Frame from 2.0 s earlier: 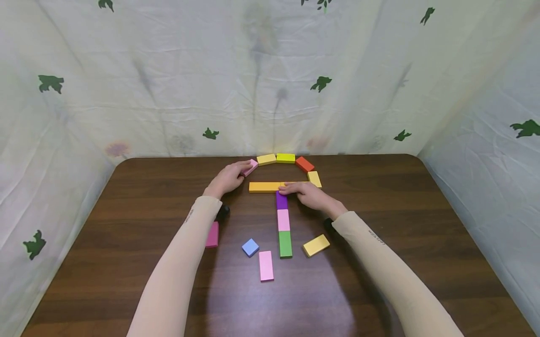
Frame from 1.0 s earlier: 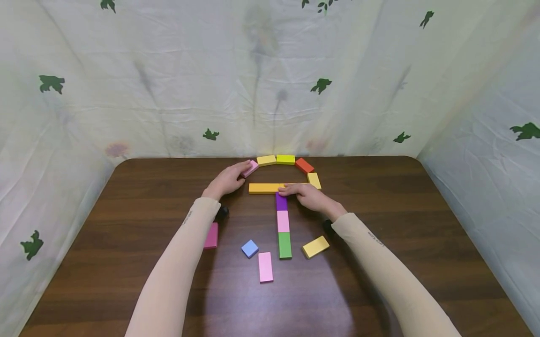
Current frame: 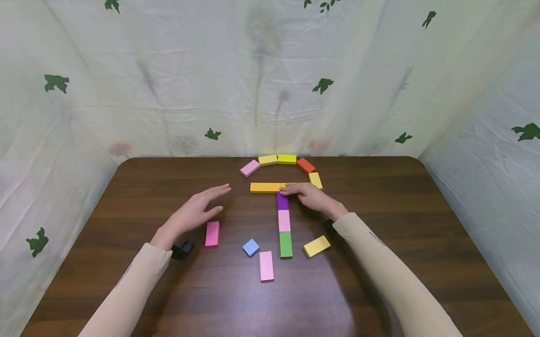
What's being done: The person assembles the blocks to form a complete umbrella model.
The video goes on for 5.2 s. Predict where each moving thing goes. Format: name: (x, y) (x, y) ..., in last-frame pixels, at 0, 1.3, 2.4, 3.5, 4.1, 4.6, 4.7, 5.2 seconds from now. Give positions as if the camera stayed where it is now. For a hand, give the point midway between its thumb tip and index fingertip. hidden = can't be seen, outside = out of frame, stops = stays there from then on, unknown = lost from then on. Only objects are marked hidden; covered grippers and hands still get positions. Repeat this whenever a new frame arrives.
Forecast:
hot pink rectangular block: (213, 234) (214, 232) (235, 193) (244, 184) stops
left hand: (218, 199) (210, 232) (230, 192) (239, 184) stops

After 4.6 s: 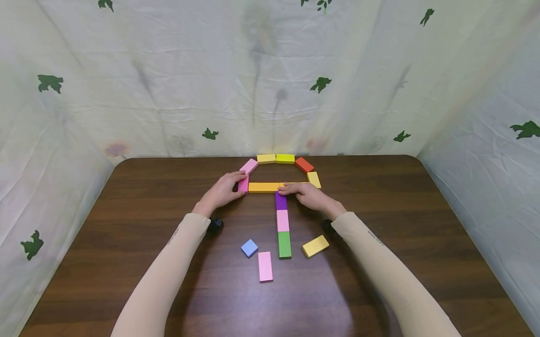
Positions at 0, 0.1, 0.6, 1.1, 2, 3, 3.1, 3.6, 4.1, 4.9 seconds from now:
left hand: (238, 184) (238, 183) (237, 183) (237, 183) (236, 184) (258, 221) (263, 228) (286, 253) (306, 257) (304, 260)

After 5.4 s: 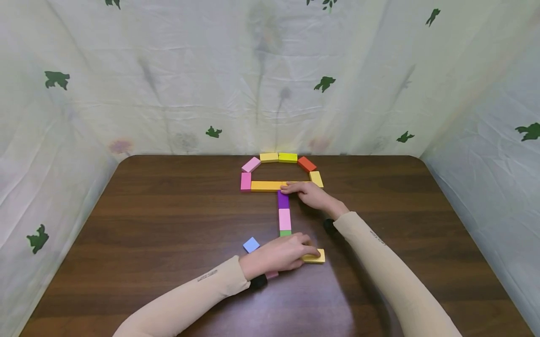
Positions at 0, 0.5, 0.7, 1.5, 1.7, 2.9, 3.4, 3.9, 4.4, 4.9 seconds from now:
yellow rectangular block: (313, 256) (302, 268) (297, 271) (278, 266) (277, 264) (276, 267) stops
left hand: (304, 258) (291, 267) (286, 270) (267, 264) (266, 262) (270, 269) (271, 272) (272, 274) (268, 273) (256, 275)

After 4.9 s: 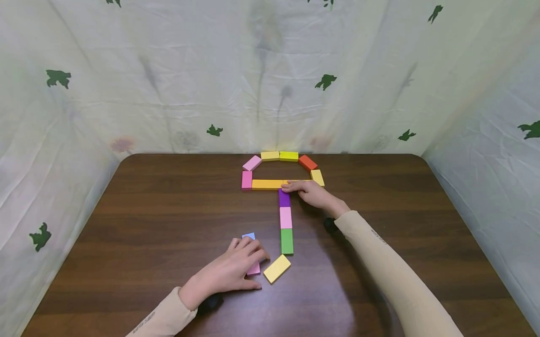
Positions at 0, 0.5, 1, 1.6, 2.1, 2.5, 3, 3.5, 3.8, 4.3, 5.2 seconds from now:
small blue square block: (249, 237) (249, 237) (249, 237) (249, 237) (249, 237) (248, 231) (242, 228) stops
left hand: (257, 273) (263, 272) (258, 273) (256, 274) (249, 266) (247, 261) (246, 264) (246, 270) (247, 268) (247, 265) (256, 269)

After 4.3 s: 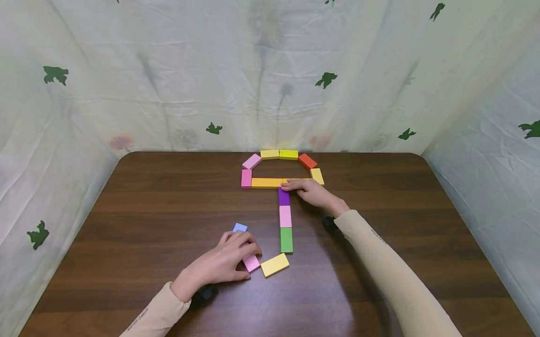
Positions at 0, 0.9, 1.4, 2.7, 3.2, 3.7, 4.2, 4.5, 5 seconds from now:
left hand: (247, 264) (256, 267) (258, 268) (247, 263) (262, 269) (264, 271) (255, 262) (245, 261) (245, 267)

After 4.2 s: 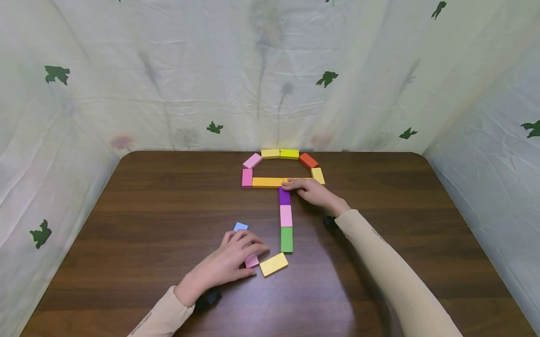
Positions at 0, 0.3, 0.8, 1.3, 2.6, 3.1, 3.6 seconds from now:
small blue square block: (240, 227) (240, 227) (240, 227) (240, 227) (237, 238) (237, 242) (237, 243)
left hand: (255, 261) (245, 260) (245, 266) (241, 247) (231, 240) stops

